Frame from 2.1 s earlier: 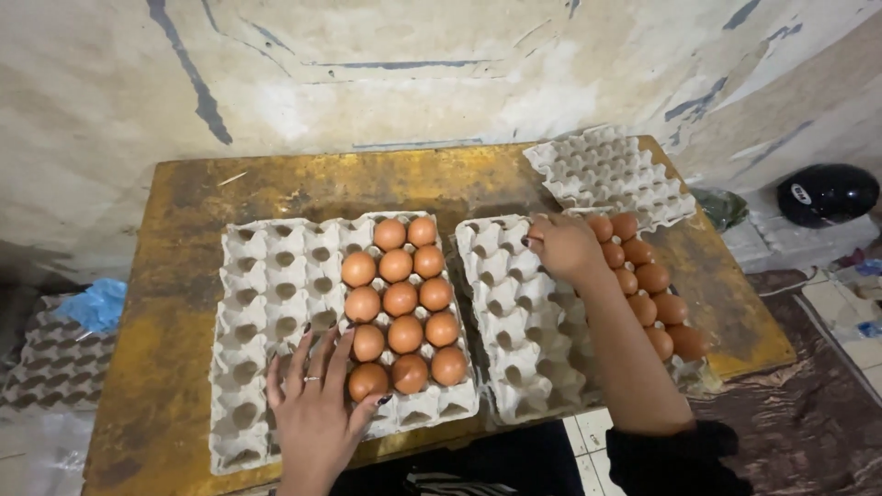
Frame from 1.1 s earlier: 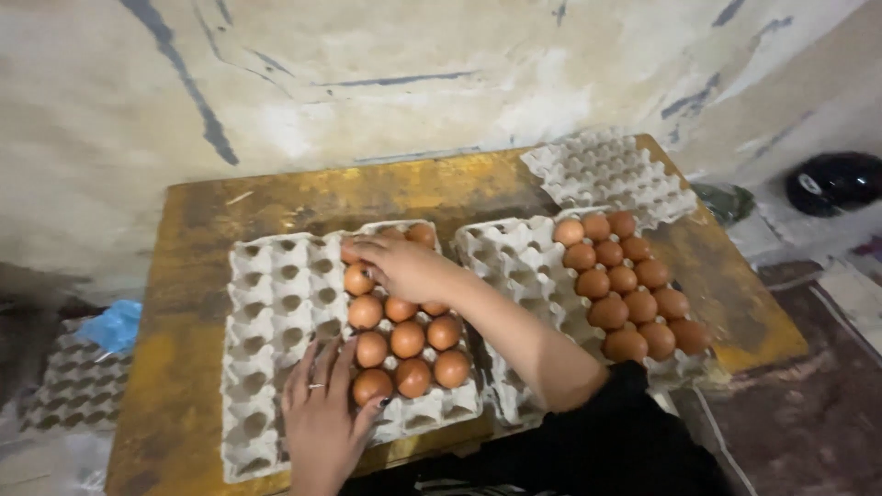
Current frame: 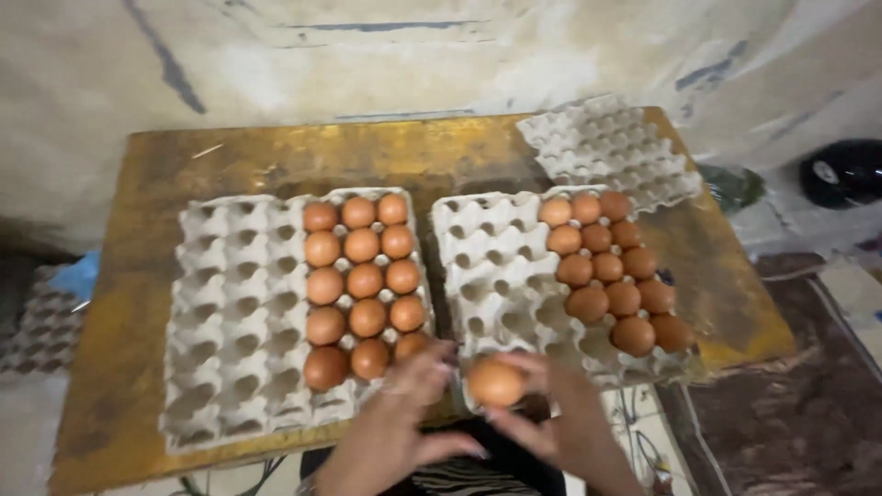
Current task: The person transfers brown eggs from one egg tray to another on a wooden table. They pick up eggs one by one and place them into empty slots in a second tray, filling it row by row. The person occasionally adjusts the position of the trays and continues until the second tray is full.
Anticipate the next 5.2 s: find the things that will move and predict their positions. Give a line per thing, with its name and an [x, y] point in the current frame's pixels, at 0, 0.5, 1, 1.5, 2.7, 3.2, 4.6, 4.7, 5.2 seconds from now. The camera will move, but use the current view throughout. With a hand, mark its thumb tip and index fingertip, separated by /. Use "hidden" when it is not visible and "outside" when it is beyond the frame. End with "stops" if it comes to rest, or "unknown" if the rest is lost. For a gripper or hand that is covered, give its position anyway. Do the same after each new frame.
brown egg: [495, 382] [279, 392] [279, 378] stops
brown egg: [633, 335] [633, 335] [634, 333] [563, 349] [285, 333] stops
brown egg: [671, 332] [672, 332] [673, 332] [610, 327] [282, 294] stops
brown egg: [656, 296] [656, 296] [656, 296] [656, 296] [656, 296] [656, 298] [280, 265] stops
left hand: [464, 432]/[449, 363] [317, 375]/[289, 362] [292, 370]/[282, 347] [374, 408]/[367, 383] [290, 353]/[275, 326] [309, 349]/[271, 304] [293, 282]/[288, 236] [290, 273]/[292, 238] [336, 309]/[319, 268]
right hand: [495, 409]/[508, 361] [622, 338]/[627, 335] [616, 348]/[654, 324] [540, 365]/[568, 327] [286, 349]/[277, 290] [633, 309]/[646, 293] [593, 321]/[618, 294] [591, 327]/[615, 294] [583, 323]/[611, 298]

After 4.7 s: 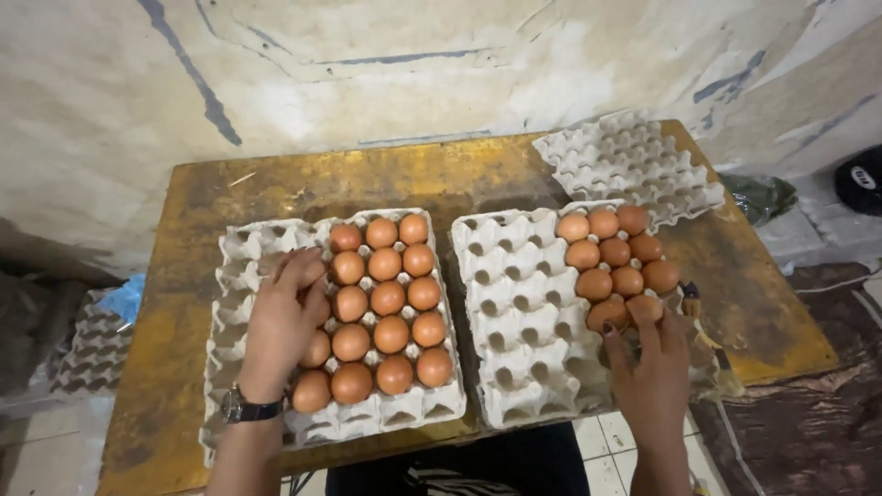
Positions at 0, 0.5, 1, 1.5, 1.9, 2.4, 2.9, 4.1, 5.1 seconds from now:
brown egg: [606, 317] [612, 315] [484, 386] [293, 238] [305, 239] stops
brown egg: [645, 310] [645, 310] [645, 310] [641, 312] [643, 310] [518, 372] [280, 402] [266, 395] [266, 395]
brown egg: [660, 276] [660, 276] [660, 276] [660, 276] [660, 276] [660, 276] [660, 276] [492, 359] [267, 351]
left hand: [316, 285]/[318, 252] [359, 319]/[343, 280] [484, 406]/[506, 364] [313, 252]/[294, 226] [311, 237]/[308, 231] [491, 420]/[490, 353] [304, 412]/[292, 389] [361, 418]/[344, 395] [275, 360]/[268, 342]
right hand: [611, 336]/[634, 302] [603, 332]/[631, 307] [484, 411]/[494, 361] [622, 316]/[640, 290] [625, 315]/[656, 289] [526, 384]/[533, 346] [586, 334]/[595, 304] [507, 374]/[510, 331] [583, 295]/[612, 271]

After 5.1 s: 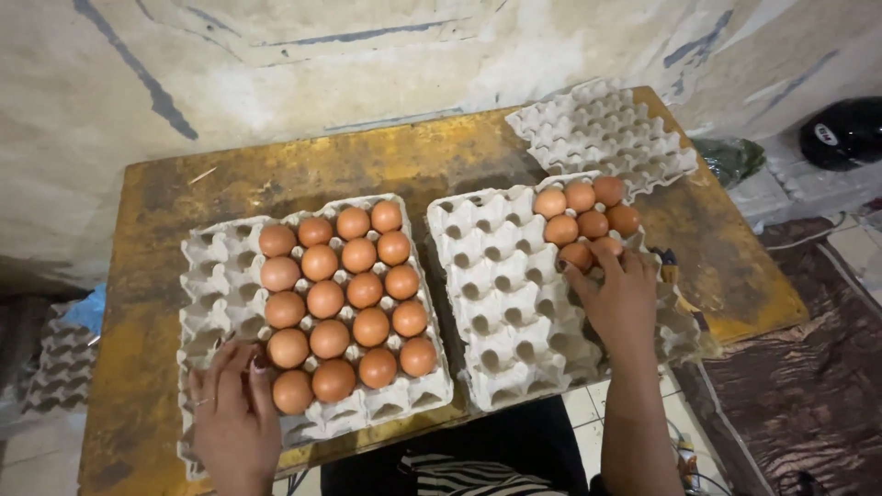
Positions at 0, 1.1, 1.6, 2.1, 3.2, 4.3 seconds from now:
brown egg: [576, 256] [266, 319] [248, 318] stops
brown egg: [606, 249] [463, 361] [449, 368] [234, 283] [244, 283] [244, 283]
brown egg: [561, 230] [561, 230] [561, 230] [561, 230] [562, 220] [237, 252]
left hand: [254, 367]/[245, 349] [290, 343]/[258, 310] [405, 398]/[403, 357] [251, 314]/[241, 266] [349, 353]/[332, 332] [339, 354]/[333, 340]
right hand: [566, 274]/[593, 248] [470, 384]/[460, 337] [458, 391]/[457, 342] [540, 321]/[537, 290] [550, 230]/[569, 217] [459, 206]/[446, 172]

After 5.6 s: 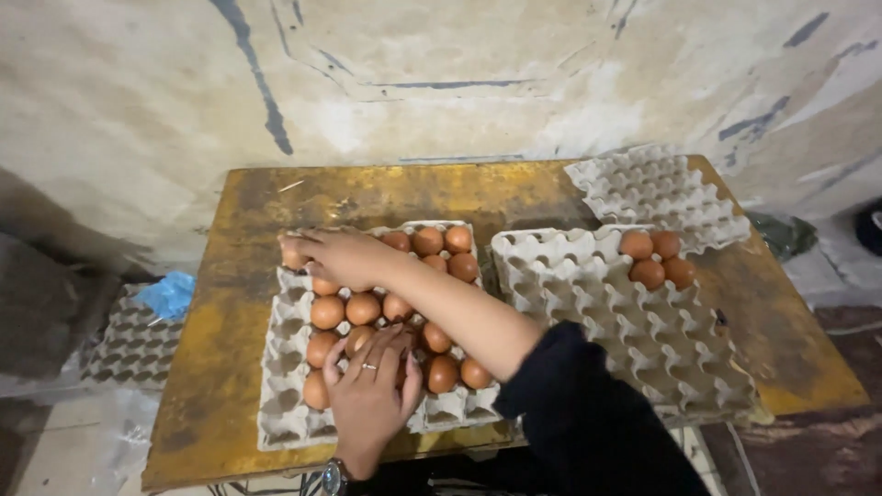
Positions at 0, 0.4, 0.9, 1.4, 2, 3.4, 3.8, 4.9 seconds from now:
brown egg: [635, 245] [618, 250] [595, 257] [321, 298] [296, 280] stops
brown egg: [646, 273] [646, 273] [646, 273] [646, 273] [649, 271] [289, 319] stops
brown egg: [678, 271] [678, 271] [678, 271] [678, 271] [678, 271] [648, 275] [646, 277] [288, 351]
left hand: [409, 354]/[409, 340] [413, 355]/[410, 339] [436, 363]/[425, 333] [349, 317]/[310, 296] [309, 298]/[291, 271] [298, 330]/[282, 324] [400, 391]/[393, 355] [285, 380]/[281, 357]
right hand: [315, 267]/[281, 240] [567, 226]/[576, 204] [591, 262]/[586, 258] [565, 328]/[563, 300] [652, 277]/[668, 252] [638, 295]/[635, 271] [651, 298]/[632, 279] [654, 241]/[661, 219]

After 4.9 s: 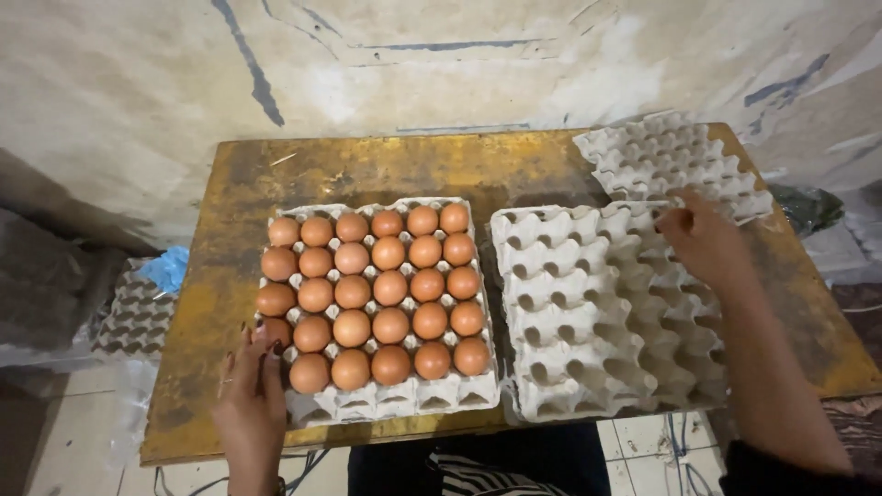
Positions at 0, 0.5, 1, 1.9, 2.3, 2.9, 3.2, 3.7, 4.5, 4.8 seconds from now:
brown egg: [674, 220] [664, 228] [417, 400] [264, 374] [269, 372] [266, 375] [266, 375] hidden hidden hidden
gray cardboard egg tray: [613, 309] [613, 309] [613, 309] [613, 302] [625, 300] [670, 268] [450, 294] [353, 296] [375, 290] [375, 290]
left hand: [271, 361]/[266, 338] [313, 387]/[291, 362] [423, 430]/[412, 386] [285, 375]/[272, 362] [331, 363]/[312, 337] [259, 386]/[238, 364] [227, 385]/[207, 345] [230, 408]/[228, 387] [298, 387]/[275, 369] [389, 372]/[383, 328]
right hand: [664, 219]/[674, 195] [643, 245]/[651, 236] [466, 418]/[455, 373] [733, 357]/[754, 343] [735, 374]/[755, 363] [817, 339]/[822, 294] [610, 248]/[595, 231] [479, 287]/[497, 239] [712, 362]/[708, 363] [687, 388]/[713, 371]

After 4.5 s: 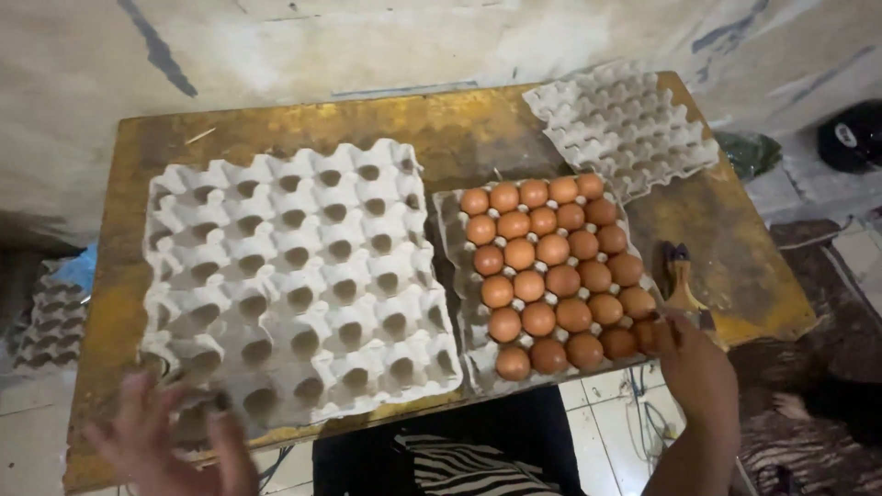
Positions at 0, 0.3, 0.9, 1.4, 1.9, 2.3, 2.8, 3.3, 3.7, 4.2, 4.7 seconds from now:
brown egg: [652, 335] [648, 337] [428, 382] [403, 368] stops
brown egg: [619, 343] [619, 343] [619, 343] [618, 343] [617, 342] [427, 324] [397, 319] stops
brown egg: [584, 350] [584, 350] [584, 350] [584, 350] [584, 350] [584, 350] [584, 350] [580, 352] [575, 325] [387, 278] [387, 279]
left hand: [216, 403]/[188, 385] [327, 370]/[316, 323] [334, 368]/[325, 320] [331, 368]/[322, 322] [321, 374]/[319, 348] [420, 388]/[397, 353] [413, 377]/[406, 332] [408, 369]/[396, 317] [419, 372]/[386, 315] [426, 373]/[384, 319] [426, 369]/[382, 317]
right hand: [661, 321]/[658, 320] [639, 347]/[663, 327] [434, 405]/[438, 356] [563, 328]/[564, 313] [611, 352]/[632, 330] [439, 351]/[439, 304] [460, 345]/[450, 311] [582, 361]/[589, 333] [565, 353]/[583, 320] [431, 300]/[410, 269] [526, 388]/[530, 352]

